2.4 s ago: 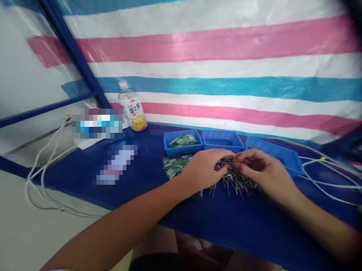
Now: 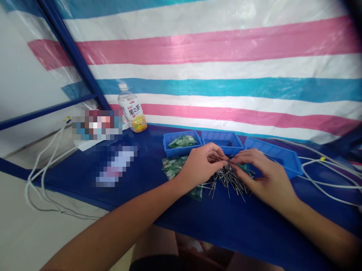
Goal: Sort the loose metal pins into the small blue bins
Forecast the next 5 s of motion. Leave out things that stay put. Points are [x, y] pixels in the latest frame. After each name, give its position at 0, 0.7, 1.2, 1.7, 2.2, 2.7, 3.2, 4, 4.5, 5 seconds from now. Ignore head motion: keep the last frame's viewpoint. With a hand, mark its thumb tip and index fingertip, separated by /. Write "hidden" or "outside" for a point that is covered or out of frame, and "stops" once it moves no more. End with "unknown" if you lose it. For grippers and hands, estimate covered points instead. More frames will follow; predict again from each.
thin metal pin: [228, 160] [234, 158] [232, 160] [226, 159] [228, 160] [228, 153] [243, 140] hidden hidden hidden
left hand: [228, 164]/[224, 159] [233, 162]/[234, 156] [230, 162]/[235, 156] [227, 163]/[218, 155] [229, 161]/[224, 153] [230, 163]/[228, 151] [233, 177]/[233, 169] [221, 167]/[227, 162] [226, 159]/[229, 148] [231, 161]/[231, 151]
right hand: [236, 167]/[233, 166] [239, 164]/[239, 159] [235, 166]/[233, 162] [232, 167]/[232, 164] [232, 167]/[230, 167] [233, 163]/[232, 166] [246, 148]/[245, 153] [253, 152]/[251, 153] [238, 162]/[237, 159] [233, 167]/[233, 161]

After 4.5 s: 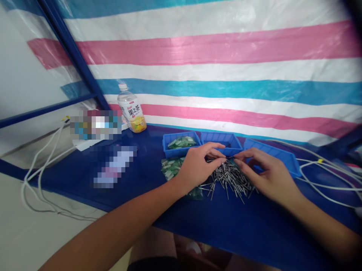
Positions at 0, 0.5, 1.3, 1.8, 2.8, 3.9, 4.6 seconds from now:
left hand: [225, 160]/[229, 149] [230, 163]/[230, 152] [228, 162]/[233, 158] [227, 163]/[222, 159] [230, 165]/[235, 158] [232, 166]/[227, 163] [233, 165]/[230, 161]
right hand: [238, 163]/[236, 160] [232, 168]/[232, 162] [233, 170]/[231, 163] [239, 164]/[237, 161] [239, 166]/[237, 161] [235, 168]/[232, 166] [237, 168]/[233, 153]

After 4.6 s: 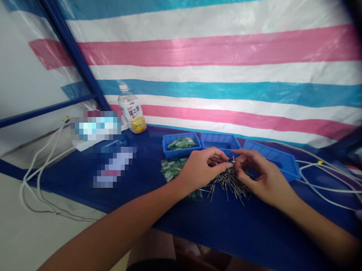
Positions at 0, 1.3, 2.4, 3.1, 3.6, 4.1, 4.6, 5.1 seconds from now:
left hand: [233, 166]/[230, 162] [225, 164]/[221, 161] [226, 176]/[229, 165] [218, 168]/[225, 166] [222, 166]/[228, 165] [228, 169]/[233, 166] [229, 167]/[232, 159] [227, 165]/[234, 158]
right hand: [237, 170]/[233, 154] [237, 166]/[235, 158] [251, 154]/[259, 162] [238, 166]/[242, 172] [233, 170]/[231, 169] [232, 173]/[234, 170] [239, 167]/[237, 165] [233, 171]/[229, 164]

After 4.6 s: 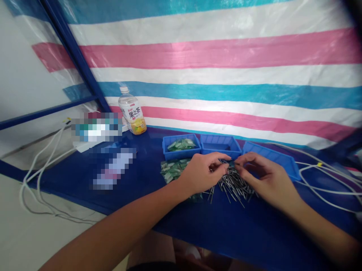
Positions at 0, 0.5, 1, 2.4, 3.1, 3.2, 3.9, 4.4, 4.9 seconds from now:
thin metal pin: [231, 162] [228, 165] [228, 162] [231, 163] [225, 167] [226, 166] hidden hidden hidden
left hand: [229, 168]/[232, 161] [226, 166]/[233, 160] [224, 168]/[220, 162] [229, 168]/[234, 159] [222, 169]/[226, 166] [223, 168]/[227, 164] [225, 174]/[225, 169] [218, 168]/[223, 157] [214, 167]/[223, 160]
right hand: [238, 168]/[237, 166] [233, 172]/[229, 165] [234, 168]/[233, 164] [236, 168]/[233, 165] [231, 172]/[227, 170] [232, 171]/[228, 170] [244, 155]/[236, 148] [239, 163]/[232, 157] [238, 167]/[234, 163]

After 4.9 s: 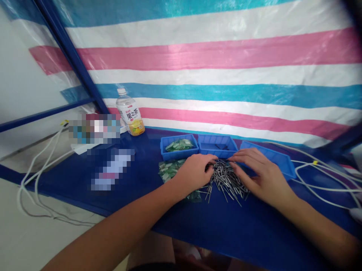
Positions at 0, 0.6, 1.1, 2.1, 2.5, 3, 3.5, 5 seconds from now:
left hand: [212, 167]/[220, 160] [214, 168]/[221, 168] [218, 166]/[225, 163] [227, 169]/[231, 160] [224, 168]/[233, 159] [224, 163]/[210, 151] [223, 167]/[223, 159] [222, 166]/[223, 164]

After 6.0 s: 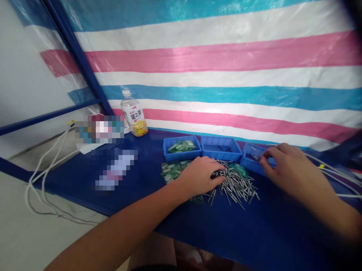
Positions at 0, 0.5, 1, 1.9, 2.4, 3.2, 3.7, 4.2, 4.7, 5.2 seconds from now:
left hand: [227, 179]/[227, 172] [221, 172]/[227, 171] [225, 177]/[227, 173] [226, 166]/[232, 155] [228, 167]/[234, 161] [225, 168]/[225, 166] [230, 168]/[232, 156] [229, 166]/[235, 160] [225, 166]/[223, 163] [230, 167]/[226, 157]
right hand: [261, 159]/[264, 160] [245, 164]/[242, 159] [235, 172]/[232, 168] [236, 173]/[234, 171] [237, 170]/[236, 168] [238, 171]/[234, 168] [238, 171]/[234, 158] [234, 172]/[233, 166] [238, 170]/[231, 157] [233, 172]/[230, 174]

